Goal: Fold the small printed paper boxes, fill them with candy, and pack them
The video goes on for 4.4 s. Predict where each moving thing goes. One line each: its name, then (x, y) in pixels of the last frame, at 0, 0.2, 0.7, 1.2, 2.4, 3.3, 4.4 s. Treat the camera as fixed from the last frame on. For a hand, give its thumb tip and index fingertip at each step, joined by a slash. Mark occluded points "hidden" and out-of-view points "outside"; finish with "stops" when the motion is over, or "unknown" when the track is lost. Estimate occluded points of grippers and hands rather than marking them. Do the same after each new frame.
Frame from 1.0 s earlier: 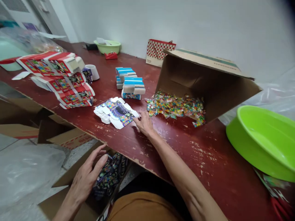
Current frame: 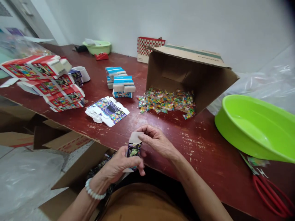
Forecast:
small purple printed paper box: (134, 150) (132, 149) (134, 148) (134, 158) (139, 164) (134, 154) (133, 162)
left hand: (143, 163)/(143, 161) (144, 150)/(143, 153) (138, 149)/(130, 136) (137, 147)/(131, 139) (139, 152)/(142, 148) (137, 157)/(139, 150) (137, 145)/(141, 146)
right hand: (139, 135)/(137, 134) (139, 143)/(137, 137) (140, 140)/(141, 135) (137, 143)/(138, 143) (148, 110)/(157, 97) (141, 144)/(142, 142) (136, 149)/(137, 147)

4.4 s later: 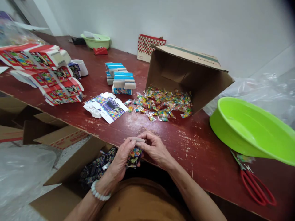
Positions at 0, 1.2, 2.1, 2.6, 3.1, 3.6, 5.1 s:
small purple printed paper box: (116, 112) (116, 112) (120, 119) (131, 142) (134, 140) (132, 148) (137, 164)
right hand: (137, 143)/(137, 142) (126, 116)/(127, 112) (130, 113)/(132, 115) (138, 128)/(137, 124) (136, 134)/(137, 129) (136, 134)/(138, 133) (149, 118)/(151, 118)

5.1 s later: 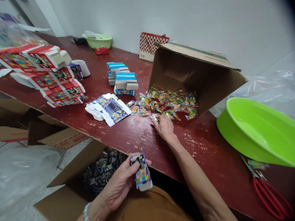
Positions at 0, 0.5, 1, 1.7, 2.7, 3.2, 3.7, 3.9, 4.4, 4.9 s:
small purple printed paper box: (141, 171) (119, 173) (132, 159) (134, 163) (117, 160) hidden hidden hidden hidden hidden
small purple printed paper box: (118, 114) (118, 114) (118, 114) (118, 114) (118, 114) (116, 114) (116, 116) (117, 118) (133, 151) (133, 143)
wrapped candy packet: (156, 118) (144, 139) (138, 149) hidden hidden hidden hidden hidden hidden hidden
left hand: (140, 162)/(140, 158) (125, 174)/(129, 166) (135, 161)/(136, 153) (135, 144)/(141, 149) (116, 151)/(121, 144) (115, 122)/(109, 113) (115, 122)/(110, 118) (115, 123)/(109, 124) (136, 154)/(142, 149) (142, 142)/(139, 139)
right hand: (153, 120)/(154, 119) (146, 138)/(145, 136) (143, 149)/(138, 146) (137, 148)/(134, 148) (132, 146)/(130, 142) (122, 114)/(129, 111) (123, 116)/(128, 110) (124, 115)/(129, 111) (132, 128)/(132, 130) (136, 135)/(134, 138)

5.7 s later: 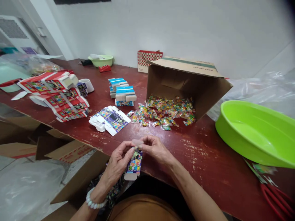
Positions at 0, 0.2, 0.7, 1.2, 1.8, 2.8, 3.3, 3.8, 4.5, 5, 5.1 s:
small purple printed paper box: (135, 161) (135, 159) (134, 157) (139, 156) (127, 156) (132, 162) (129, 163) (117, 165) hidden hidden hidden
small purple printed paper box: (118, 124) (118, 124) (118, 124) (118, 124) (118, 124) (118, 124) (118, 124) (118, 124) (118, 126) (119, 129) (122, 132)
left hand: (135, 148)/(134, 146) (135, 146)/(136, 145) (133, 143)/(143, 153) (141, 145)/(140, 141) (127, 156)/(126, 154) (136, 146)/(139, 143) (128, 140)/(142, 141) (120, 158)/(125, 151) (115, 134)/(110, 126) (118, 138)/(112, 131) (120, 141)/(115, 134)
right hand: (137, 146)/(139, 142) (139, 145)/(141, 146) (138, 144)/(139, 145) (150, 136)/(148, 136) (166, 121)/(163, 120) (137, 151)/(136, 146) (134, 149)/(137, 151) (130, 145)/(129, 142) (125, 125)/(128, 120) unknown

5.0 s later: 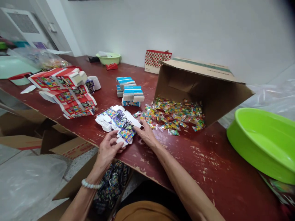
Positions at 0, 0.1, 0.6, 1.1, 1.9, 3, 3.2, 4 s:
small purple printed paper box: (128, 131) (130, 135) (144, 151) (148, 161) (151, 159) (151, 167) (150, 168) (141, 158)
left hand: (126, 141)/(119, 132) (128, 144)/(122, 135) (136, 147)/(136, 141) (157, 171)/(156, 172) unknown

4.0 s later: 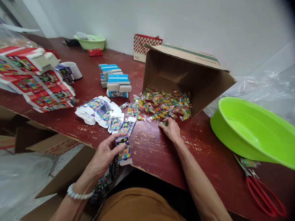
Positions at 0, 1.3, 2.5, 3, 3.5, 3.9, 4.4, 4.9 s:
small purple printed paper box: (123, 150) (136, 158) (99, 186) hidden hidden hidden hidden hidden
small purple printed paper box: (127, 128) (127, 128) (127, 128) (126, 132) (123, 150) (122, 156) (131, 150) (131, 161)
left hand: (128, 143)/(125, 134) (140, 145)/(144, 147) (109, 156)/(109, 146) (129, 138)/(120, 130) (128, 147)/(132, 142) (133, 161)/(133, 163) (134, 150)/(123, 133) (133, 147)/(130, 141)
right hand: (160, 124)/(162, 122) (141, 149)/(139, 143) (129, 130)/(131, 121) (127, 132)/(133, 121) (134, 129)/(137, 126) (131, 141)/(130, 130) (136, 141)/(140, 132) (135, 145)/(137, 138)

